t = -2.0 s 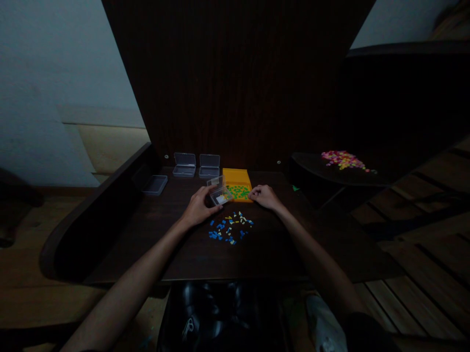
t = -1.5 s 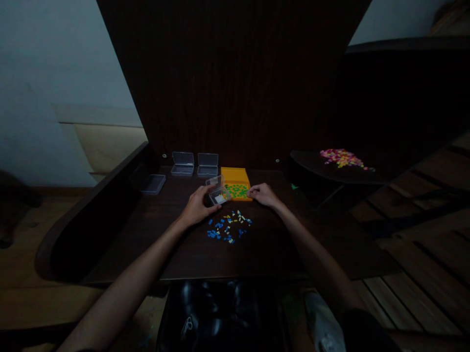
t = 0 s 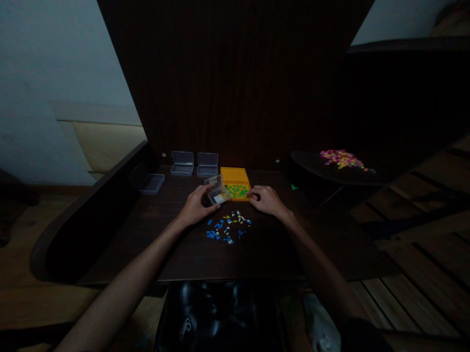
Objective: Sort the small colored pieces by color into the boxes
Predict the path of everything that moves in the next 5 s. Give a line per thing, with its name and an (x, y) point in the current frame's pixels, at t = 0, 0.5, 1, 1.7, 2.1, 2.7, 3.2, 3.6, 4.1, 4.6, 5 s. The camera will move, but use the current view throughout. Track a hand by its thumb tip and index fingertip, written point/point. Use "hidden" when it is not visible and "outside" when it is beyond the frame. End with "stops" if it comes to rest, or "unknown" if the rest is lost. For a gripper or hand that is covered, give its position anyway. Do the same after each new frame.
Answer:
small clear plastic box: (216, 192) (216, 191) (216, 191) (216, 191) (216, 192) (225, 198) (225, 198) (219, 191) stops
small yellow pieces: (233, 219) hidden hidden (232, 218) (232, 217) (231, 201) (229, 202) (224, 197) stops
left hand: (218, 206)/(216, 187) (218, 205)/(215, 186) (218, 206)/(215, 186) (218, 206)/(215, 187) (218, 206)/(216, 187) (225, 212)/(225, 192) (226, 213)/(226, 191) (221, 207)/(218, 186) stops
right hand: (252, 200)/(247, 198) (233, 226)/(228, 219) (232, 221)/(227, 217) (232, 219)/(229, 219) (232, 217)/(230, 218) (231, 201)/(229, 203) (233, 200)/(227, 199) (229, 216)/(222, 219) (230, 219)/(225, 219) (231, 218)/(227, 219) (230, 217)/(229, 217)

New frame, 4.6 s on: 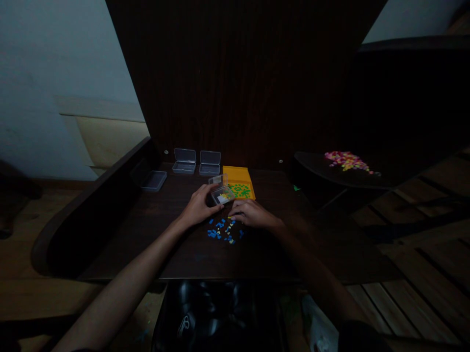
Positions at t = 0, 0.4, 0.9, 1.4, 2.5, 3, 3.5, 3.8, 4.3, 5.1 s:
small clear plastic box: (222, 191) (222, 192) (222, 193) (225, 196) (193, 182) (191, 184) (177, 181) stops
small yellow pieces: (230, 217) (231, 216) (231, 214) (233, 201) hidden hidden hidden hidden hidden hidden
left hand: (223, 206)/(220, 185) (223, 206)/(220, 186) (222, 207)/(220, 187) (226, 211)/(226, 191) (197, 189)/(191, 180) (196, 190)/(187, 183) (184, 185)/(175, 179) (194, 182)/(187, 172) (204, 178)/(208, 171) (206, 177)/(212, 172)
right hand: (232, 218)/(228, 218) (232, 216)/(230, 216) (235, 215)/(231, 215) (237, 202)/(234, 204) (241, 201)/(234, 201) (247, 198)/(240, 197) (250, 196)/(244, 194) (258, 190)/(251, 189) stops

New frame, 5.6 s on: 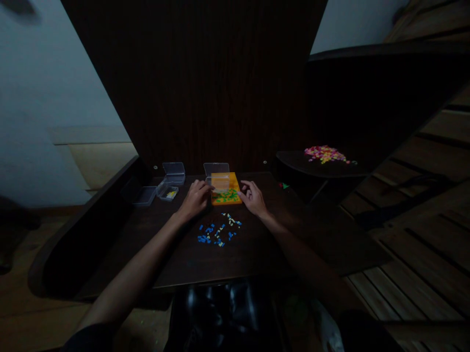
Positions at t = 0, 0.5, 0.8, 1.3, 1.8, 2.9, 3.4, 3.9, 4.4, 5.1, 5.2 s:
wide clear plastic hinged box: (218, 178) (225, 187) (226, 188) (222, 190) (211, 182) (209, 182) (205, 185) (206, 187) (207, 188) (210, 189) (212, 189)
left hand: (209, 193)/(214, 190) (214, 203)/(222, 200) (218, 202)/(220, 195) (219, 205)/(218, 184) (212, 195)/(205, 179) (211, 195)/(205, 179) (206, 198)/(200, 183) (207, 200)/(200, 185) (207, 201)/(202, 185) (209, 203)/(204, 186) (211, 204)/(206, 187)
right hand: (239, 193)/(239, 183) (227, 204)/(231, 183) (228, 206)/(232, 183) (228, 211)/(230, 186) (227, 212)/(223, 213) (226, 216)/(223, 214) (225, 214)/(224, 213) (232, 211)/(230, 211) (233, 215)/(231, 216) (231, 211)/(230, 212) (231, 204)/(231, 205)

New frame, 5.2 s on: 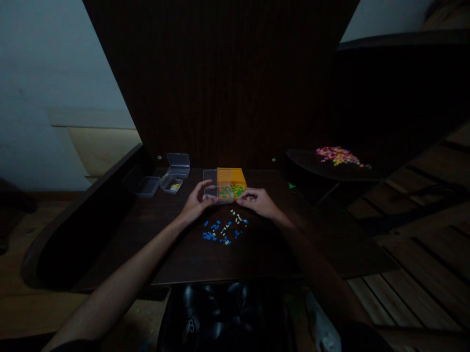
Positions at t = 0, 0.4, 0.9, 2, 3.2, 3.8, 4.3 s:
wide clear plastic hinged box: (219, 185) (231, 198) (233, 197) (226, 191) (227, 191) (228, 192) (231, 195)
left hand: (218, 200)/(212, 182) (231, 212)/(227, 191) (234, 214)/(229, 191) (225, 205)/(220, 185) (227, 207)/(221, 187) (227, 207)/(222, 187) (230, 212)/(226, 190)
right hand: (238, 201)/(238, 202) (235, 203)/(234, 203) (236, 205)/(231, 204) (248, 222)/(249, 223) (244, 222)/(243, 223) (245, 205)/(243, 202) (237, 203)/(231, 201)

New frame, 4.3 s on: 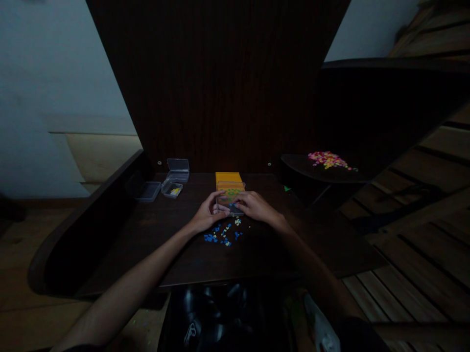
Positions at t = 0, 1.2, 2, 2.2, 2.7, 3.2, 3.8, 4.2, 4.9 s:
left hand: (230, 214)/(226, 193) (225, 208)/(220, 190) (223, 205)/(217, 188) (223, 206)/(217, 189) (228, 213)/(223, 193) (224, 207)/(218, 188) (224, 209)/(218, 189) (226, 212)/(222, 191) (225, 211)/(222, 192)
right hand: (237, 205)/(231, 204) (243, 221)/(239, 222) (242, 219)/(239, 219) (242, 217)/(239, 218) (223, 202)/(223, 204) (236, 226)/(229, 224) (232, 215)/(230, 215) (236, 206)/(232, 205) (242, 235)/(243, 236)

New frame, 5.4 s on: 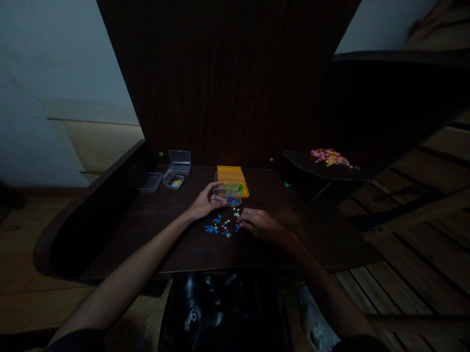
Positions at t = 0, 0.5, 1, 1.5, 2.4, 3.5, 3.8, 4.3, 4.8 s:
small blue pieces: (237, 227) (237, 227) (235, 225) (234, 208) (231, 210) hidden hidden (219, 200) (218, 198)
right hand: (240, 224)/(237, 226) (236, 234)/(233, 225) (236, 227)/(236, 228) (236, 209)/(234, 209) (233, 214)/(231, 216) (221, 195)/(218, 195) (219, 200)/(216, 199) (224, 195)/(219, 192) (229, 198)/(226, 197)

